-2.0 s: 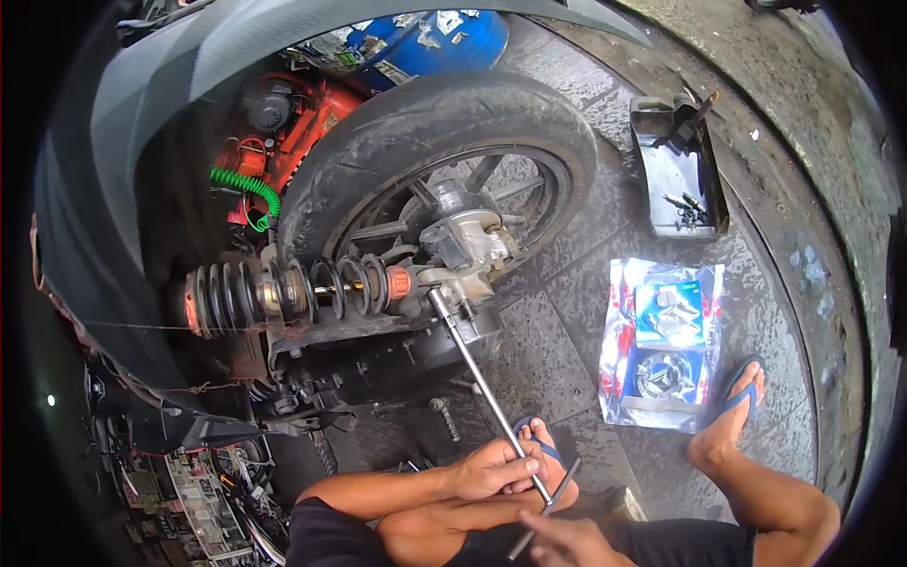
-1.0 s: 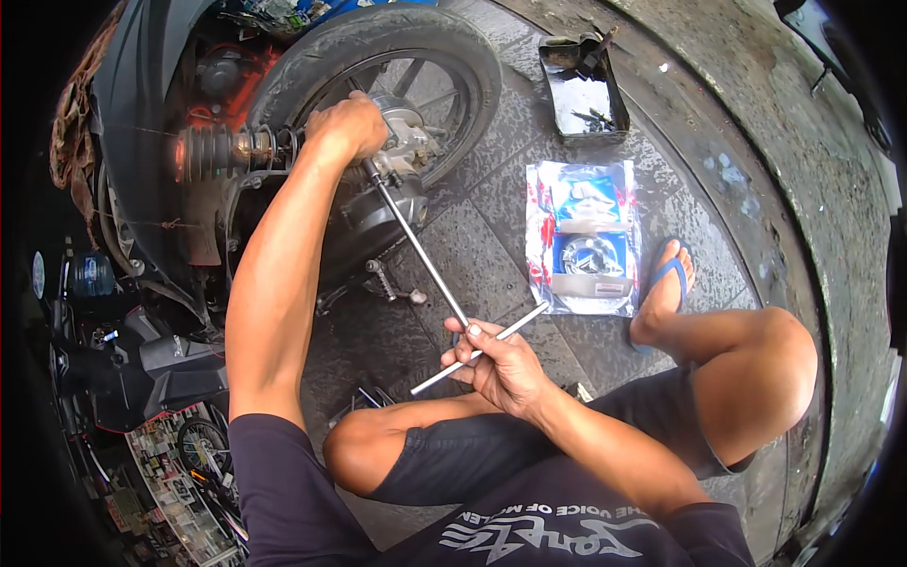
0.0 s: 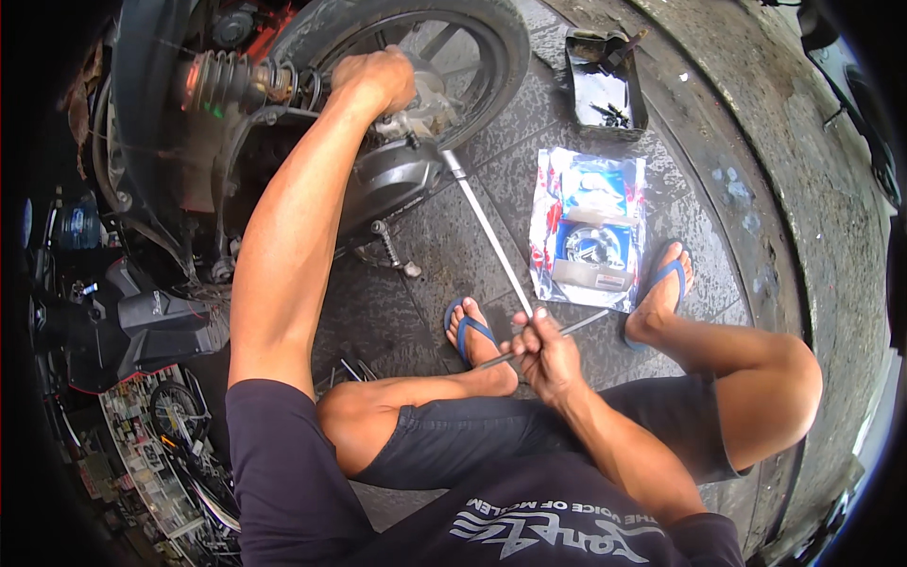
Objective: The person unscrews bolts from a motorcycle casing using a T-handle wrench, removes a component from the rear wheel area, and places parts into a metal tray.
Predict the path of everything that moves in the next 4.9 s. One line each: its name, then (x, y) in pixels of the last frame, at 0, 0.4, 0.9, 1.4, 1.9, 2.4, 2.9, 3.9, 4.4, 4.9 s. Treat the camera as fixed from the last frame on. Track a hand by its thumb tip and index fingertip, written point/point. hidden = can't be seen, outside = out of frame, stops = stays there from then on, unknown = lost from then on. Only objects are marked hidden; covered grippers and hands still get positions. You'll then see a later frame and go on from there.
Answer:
steel T-handle socket wrench: (497, 252) (549, 263) (528, 235) (542, 253) stops
left hand: (390, 75)/(383, 67) (394, 72)/(388, 62) (445, 305)/(464, 251) (485, 327)/(480, 288) (488, 311)/(471, 281) (485, 316)/(470, 279) (496, 321)/(475, 277) (469, 299)/(453, 265) (384, 106)/(386, 95) (355, 98)/(348, 104)
right hand: (543, 306)/(520, 314) (566, 309)/(555, 323) (519, 273)/(516, 269) (480, 155)/(474, 153) (381, 102)/(376, 105) (385, 97)/(382, 98) (383, 96)/(376, 98) (373, 101)/(370, 107) (393, 93)/(385, 101) (406, 93)/(387, 103)

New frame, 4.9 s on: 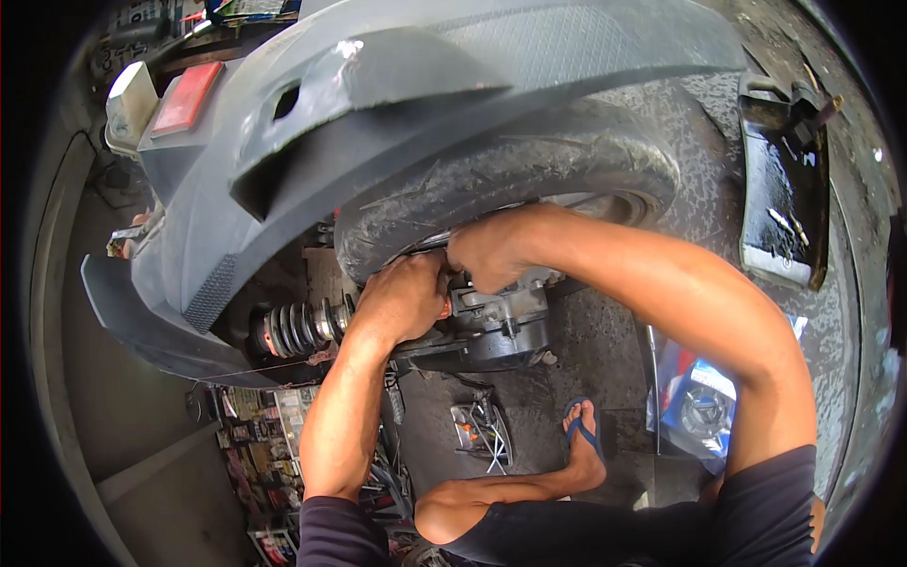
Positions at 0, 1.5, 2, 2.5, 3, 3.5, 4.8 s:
steel T-handle socket wrench: (656, 393) (656, 393) (656, 393) (656, 393) (664, 378) (670, 377) (523, 412)
left hand: (443, 278)/(443, 272) (457, 283)/(451, 282) (455, 286)/(456, 284) (455, 290)/(461, 286) (470, 248)/(467, 250) (480, 253)/(469, 249) (473, 248)/(464, 243)
right hand: (495, 278)/(482, 274) (508, 299)/(484, 243) (546, 263)/(536, 229) (611, 242)/(616, 212) (656, 445)/(662, 445) (665, 431)/(674, 429) (530, 467)/(537, 459)

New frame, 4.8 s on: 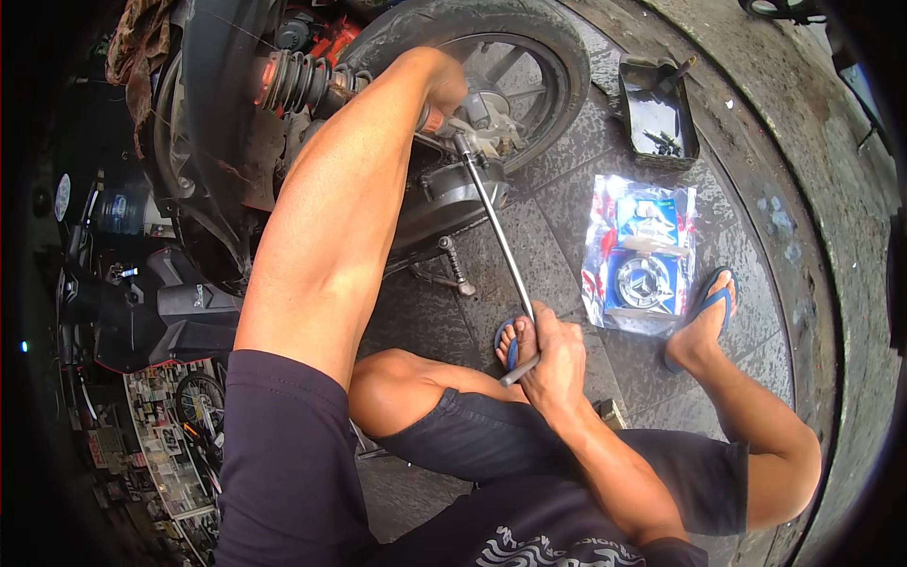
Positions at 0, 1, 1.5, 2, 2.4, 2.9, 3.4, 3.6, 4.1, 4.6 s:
left hand: (440, 112)/(430, 111) (435, 103)/(436, 114) (435, 106)/(433, 109) (437, 113)/(429, 110) (435, 110)/(429, 108) (440, 115)/(431, 113) (451, 107)/(448, 112) (518, 125)/(510, 118) (389, 398)/(386, 396) (394, 424)/(405, 431)
right hand: (528, 316)/(531, 308) (549, 338)/(556, 329) (550, 316)/(521, 320) (525, 313)/(520, 317) (548, 330)/(559, 317) (556, 334)/(556, 332) (577, 320)/(545, 327) (587, 324)/(561, 328) (607, 299)/(584, 306) (601, 283)/(583, 283)

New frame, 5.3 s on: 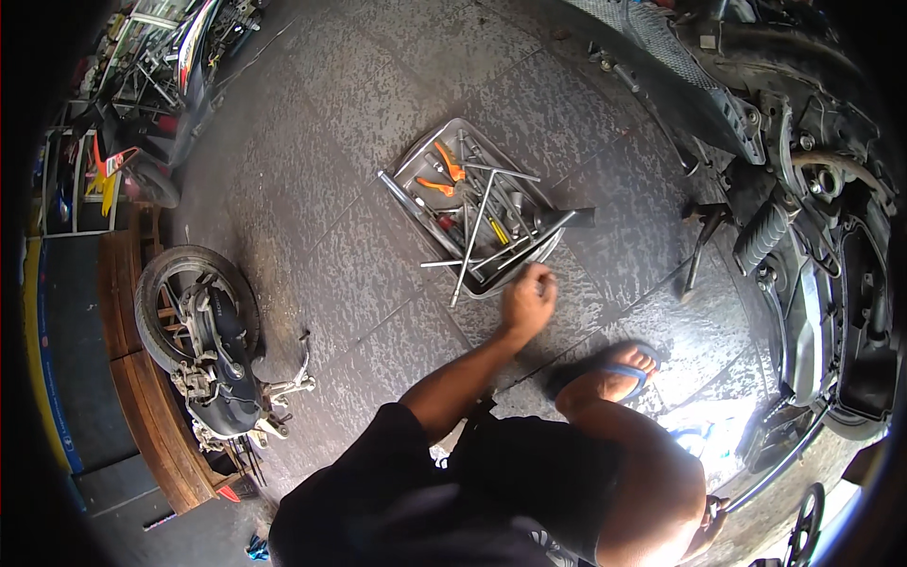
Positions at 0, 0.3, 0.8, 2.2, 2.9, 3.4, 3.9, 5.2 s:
steel T-handle socket wrench: (784, 464) (777, 466) (764, 458) (754, 428) (766, 428) (768, 444) (757, 426) (768, 454)
small metal spanner: hidden hidden hidden (754, 451) (755, 505) (871, 395) (866, 379) hidden
left hand: (549, 275)/(545, 271) (477, 237)/(478, 235) (467, 233)/(469, 227) (751, 447)/(759, 443) (749, 514)/(753, 503) (869, 403)/(871, 388) (867, 386)/(867, 372) (865, 353)/(860, 343)
right hand: (725, 510)/(725, 503) (720, 510)/(719, 500) (710, 507)/(713, 491) (696, 503)/(692, 499) (706, 514)/(712, 503) (702, 521)/(729, 497) (688, 505)/(713, 484) (696, 495)/(704, 511)

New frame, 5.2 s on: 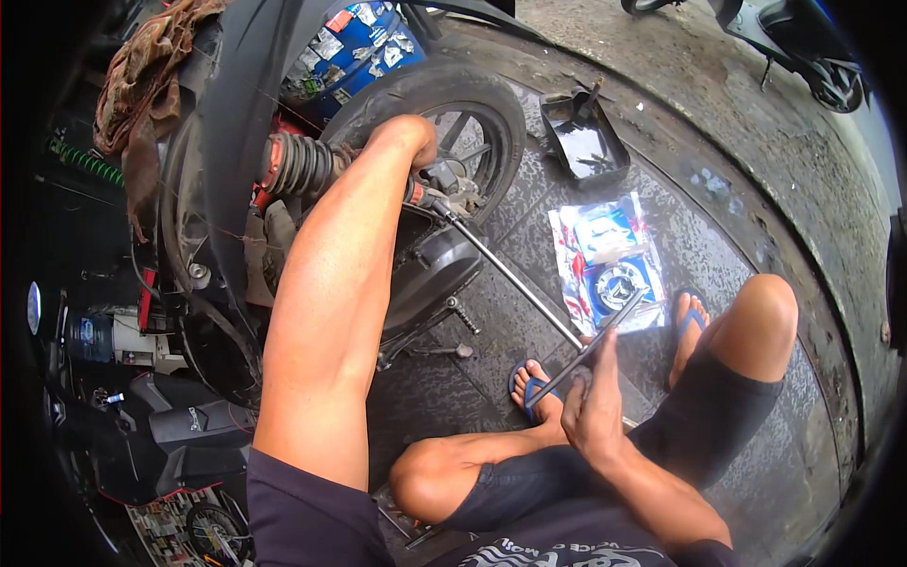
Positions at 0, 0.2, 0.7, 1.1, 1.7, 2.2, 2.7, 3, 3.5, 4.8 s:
steel T-handle socket wrench: (520, 283) (519, 282) (519, 287) (515, 286) (513, 299) (520, 285) (506, 277) (510, 289) (507, 297) (497, 277)
left hand: (405, 164)/(407, 169) (405, 163)/(408, 165) (407, 169)/(404, 164) (408, 171)/(407, 171) (416, 179)/(415, 179) (415, 180)/(418, 190) (412, 168)/(411, 183) (408, 174)/(407, 187) (412, 188)/(409, 199) (415, 192)/(414, 196)
right hand: (570, 370)/(605, 331) (574, 363)/(592, 332) (588, 331)/(575, 363) (586, 332)/(567, 343) (594, 330)/(571, 357) (573, 364)/(589, 320) (551, 325)/(538, 325) (575, 313)/(528, 332) (575, 348)/(618, 303) (543, 327)/(530, 331)

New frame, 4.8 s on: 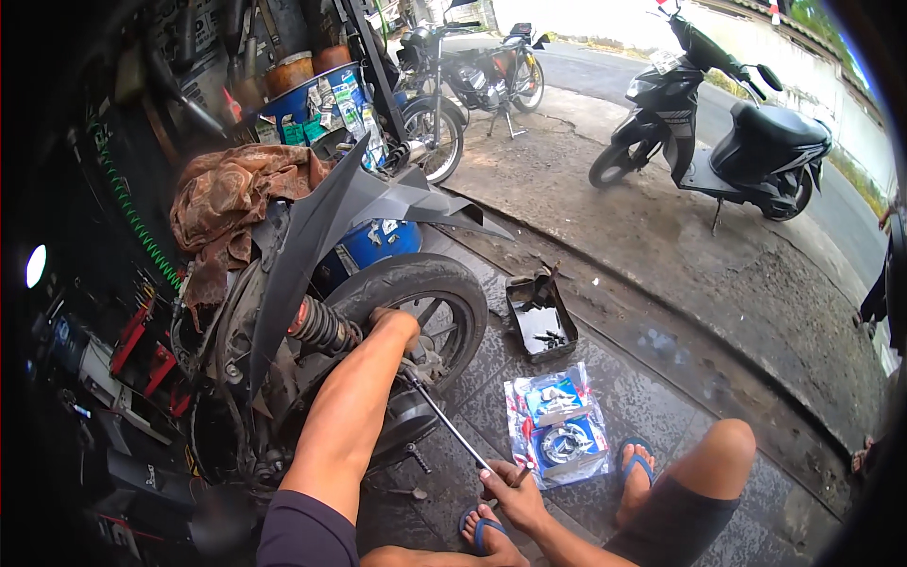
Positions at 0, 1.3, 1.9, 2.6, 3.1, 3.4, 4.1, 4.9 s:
left hand: (395, 355)/(394, 357) (394, 342)/(395, 353) (393, 342)/(392, 350) (400, 330)/(393, 327) (439, 315)/(434, 314) (443, 319)/(427, 318) (506, 503)/(503, 510) (544, 482)/(532, 469)
right hand: (488, 469)/(479, 473) (491, 487)/(496, 474) (498, 480)/(498, 465) (483, 479)/(483, 471) (491, 470)/(476, 479) (492, 470)/(471, 484) (527, 441)/(523, 434) (486, 489)/(492, 495)

